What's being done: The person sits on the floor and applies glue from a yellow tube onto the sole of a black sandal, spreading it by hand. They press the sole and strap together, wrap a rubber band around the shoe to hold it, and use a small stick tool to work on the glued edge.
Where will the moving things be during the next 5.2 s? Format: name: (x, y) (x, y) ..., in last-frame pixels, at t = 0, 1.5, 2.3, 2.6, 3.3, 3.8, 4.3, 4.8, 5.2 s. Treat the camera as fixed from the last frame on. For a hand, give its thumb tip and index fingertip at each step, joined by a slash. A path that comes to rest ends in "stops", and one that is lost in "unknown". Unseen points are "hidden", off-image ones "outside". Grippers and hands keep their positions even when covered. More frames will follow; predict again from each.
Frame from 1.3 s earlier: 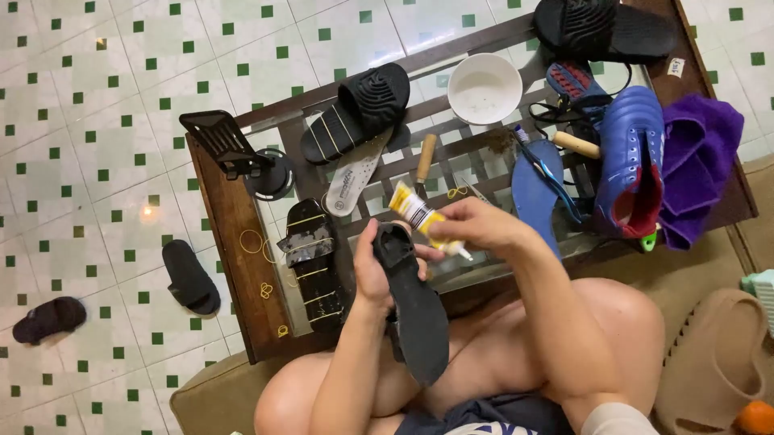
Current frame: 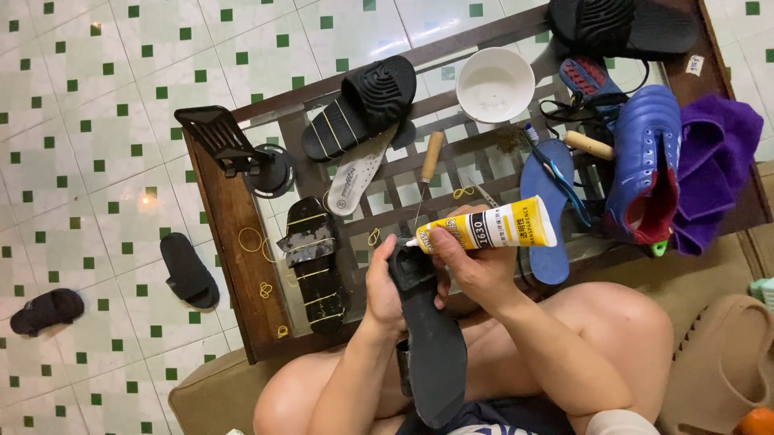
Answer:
yellow glue tube: (486, 228) (489, 245) (491, 243) (492, 243) (492, 242) (490, 243) (487, 244) (482, 245) (480, 246)
black heeled sandal: (429, 336) (431, 338) (429, 338) (429, 338) (427, 337) (423, 335) (419, 331) (416, 328) (414, 326)
left hand: (375, 235)/(434, 261) (378, 233)/(439, 275) (377, 233)/(423, 263) (376, 234)/(424, 261) (372, 233)/(427, 255) (370, 232)/(414, 248) (362, 231)/(406, 247) (359, 228)/(399, 248) (355, 227)/(396, 244)
right hand: (430, 240)/(446, 233) (437, 243)/(454, 234) (435, 243)/(456, 233) (434, 240)/(454, 236) (434, 242)/(456, 235) (433, 242)/(456, 233) (430, 247)/(451, 240) (427, 252)/(448, 241) (424, 256)/(447, 242)

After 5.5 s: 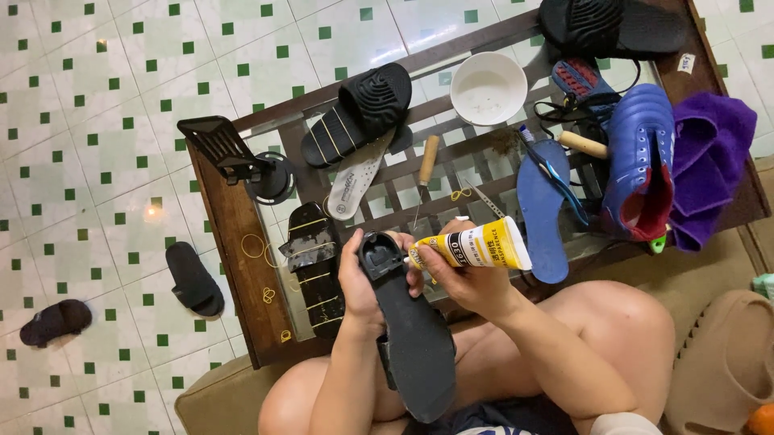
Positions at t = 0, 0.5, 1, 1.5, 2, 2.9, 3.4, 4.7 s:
yellow glue tube: (472, 248) (468, 250) (472, 247) (475, 245) (475, 244) (466, 258) (462, 259) (457, 261)
left hand: (350, 230)/(391, 246) (350, 231)/(391, 246) (354, 230)/(399, 247) (358, 231)/(398, 247) (355, 232)/(395, 248) (356, 230)/(399, 247) (354, 230)/(399, 247) (366, 230)/(407, 244)
right hand: (416, 257)/(436, 244) (418, 262)/(436, 246) (421, 260)/(441, 242) (416, 252)/(438, 245) (422, 253)/(441, 244) (407, 264)/(425, 258) (405, 266)/(422, 264) (405, 268)/(422, 264)

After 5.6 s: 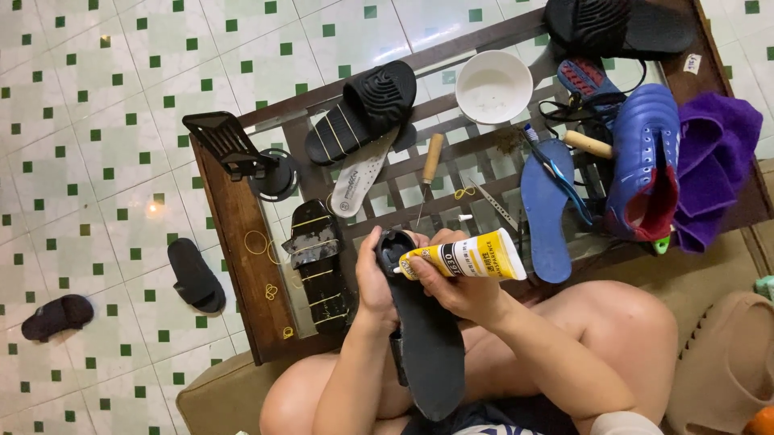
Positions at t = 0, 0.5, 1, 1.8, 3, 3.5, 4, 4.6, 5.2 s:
yellow glue tube: (463, 259) (468, 252) (480, 234) (475, 202) (490, 199) (500, 203) (497, 210) (514, 196) (504, 200)
left hand: (370, 229)/(414, 246) (379, 229)/(423, 246) (389, 226)/(430, 238) (391, 226)/(433, 245) (388, 226)/(441, 259) (386, 227)/(440, 255) (387, 228)/(439, 259) (387, 230)/(433, 256) (382, 226)/(434, 251)
right hand: (409, 268)/(426, 262) (411, 266)/(429, 262) (420, 257)/(437, 258) (427, 242)/(438, 239) (430, 237)/(445, 229) (429, 235)/(450, 222) (430, 244)/(448, 235) (445, 222)/(465, 216) (432, 229)/(453, 226)

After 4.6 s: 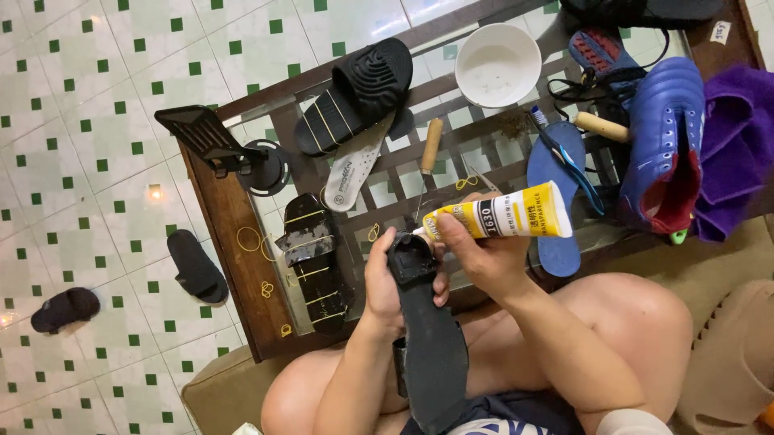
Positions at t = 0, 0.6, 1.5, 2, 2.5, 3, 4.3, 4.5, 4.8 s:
yellow glue tube: (496, 216) (485, 221) (610, 184) (556, 210) (564, 208) (547, 225) stops
black heeled sandal: (429, 335) (427, 335) (389, 344) (388, 363) (374, 362) (363, 348) (389, 377) stops
black heel piece: (400, 123) (400, 123) (400, 123) (400, 123) (400, 123) (401, 124) (381, 314) stops
left hand: (381, 228)/(430, 255) (375, 224)/(430, 250) (318, 236)/(364, 253) (320, 258)/(366, 274) (289, 262)/(335, 275) (285, 249)/(330, 264) (360, 250)/(405, 294) (359, 251)/(403, 296) (365, 250)/(402, 291)
right hand: (439, 222)/(460, 216) (425, 230)/(447, 227) (568, 145)/(567, 163) (531, 197)/(551, 191) (535, 183)/(562, 175) (405, 140)/(403, 113) (398, 329)/(371, 295) (400, 325)/(371, 293) (398, 320)/(373, 284)

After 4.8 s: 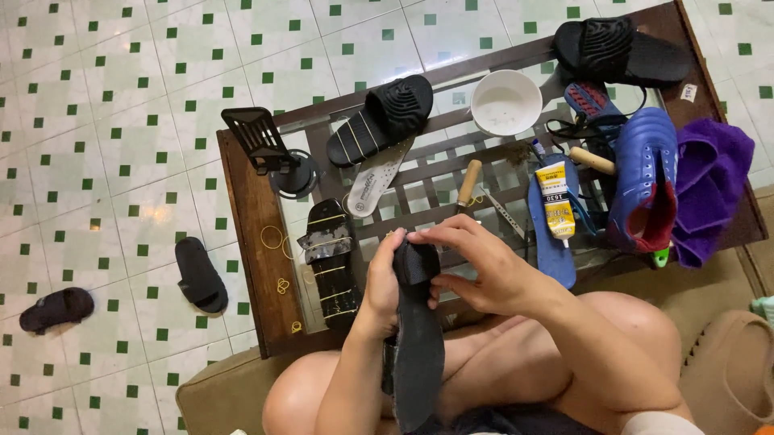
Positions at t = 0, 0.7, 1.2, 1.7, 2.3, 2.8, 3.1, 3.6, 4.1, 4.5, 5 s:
black heeled sandal: (416, 331) (416, 331) (418, 332) (419, 333) (422, 333) (427, 317) (426, 307) (428, 301) (440, 307) (446, 300) (461, 293)
black heel piece: (418, 262) (418, 263) (418, 263) (420, 264) (420, 265) (422, 262) (428, 264) (429, 268) (437, 263) (455, 275) (463, 285)
left hand: (398, 222)/(428, 262) (397, 221)/(426, 262) (395, 222)/(426, 265) (393, 221)/(430, 262) (392, 227)/(427, 267) (395, 237)/(429, 248) (403, 245)/(434, 251) (409, 250)/(434, 255) (408, 244)/(434, 256) (428, 270)/(466, 270) (402, 323)/(436, 251)
right hand: (431, 274)/(419, 230) (431, 276)/(418, 227) (431, 275)/(419, 225) (433, 278)/(422, 225) (433, 278)/(423, 226) (440, 277)/(422, 220) (431, 278)/(410, 237) (437, 284)/(410, 242) (448, 278)/(412, 234) (466, 305)/(425, 256) (460, 319)/(444, 264)

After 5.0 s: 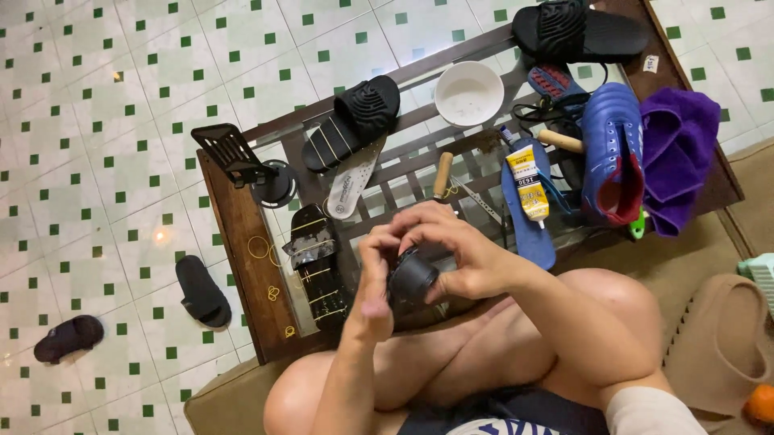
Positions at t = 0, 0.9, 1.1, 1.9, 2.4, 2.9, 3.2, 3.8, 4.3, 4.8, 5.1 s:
yellow glue tube: (527, 182) (529, 177) (513, 166) (566, 139) (537, 141) (749, 144) (739, 149) (735, 143) (706, 140) (706, 133) (696, 140)
black heeled sandal: (409, 284) (417, 273) (413, 273) (452, 252) stops
purple cloth: (678, 156) (678, 156) (678, 156) (678, 156) (678, 156) (678, 156) (671, 138) (662, 142) (654, 164) (633, 162) (640, 171)
left hand: (359, 318)/(398, 245) (389, 220)/(383, 217) (388, 222)/(381, 223) (477, 203)/(487, 203) (479, 185)/(488, 185) (540, 174)/(549, 161) (630, 124)/(667, 99) (650, 143)/(651, 132) (625, 156)/(651, 142) (623, 154)/(615, 145) (615, 168)/(630, 165)
right hand: (420, 309)/(403, 257) (525, 190)/(554, 181) (513, 193)/(537, 178) (574, 135)/(564, 144) (544, 136)/(540, 148) (766, 126)/(753, 134) (754, 133)/(735, 139) (727, 128)/(736, 126) (656, 140)/(659, 138) (684, 123)/(669, 132) (654, 135)/(650, 138)

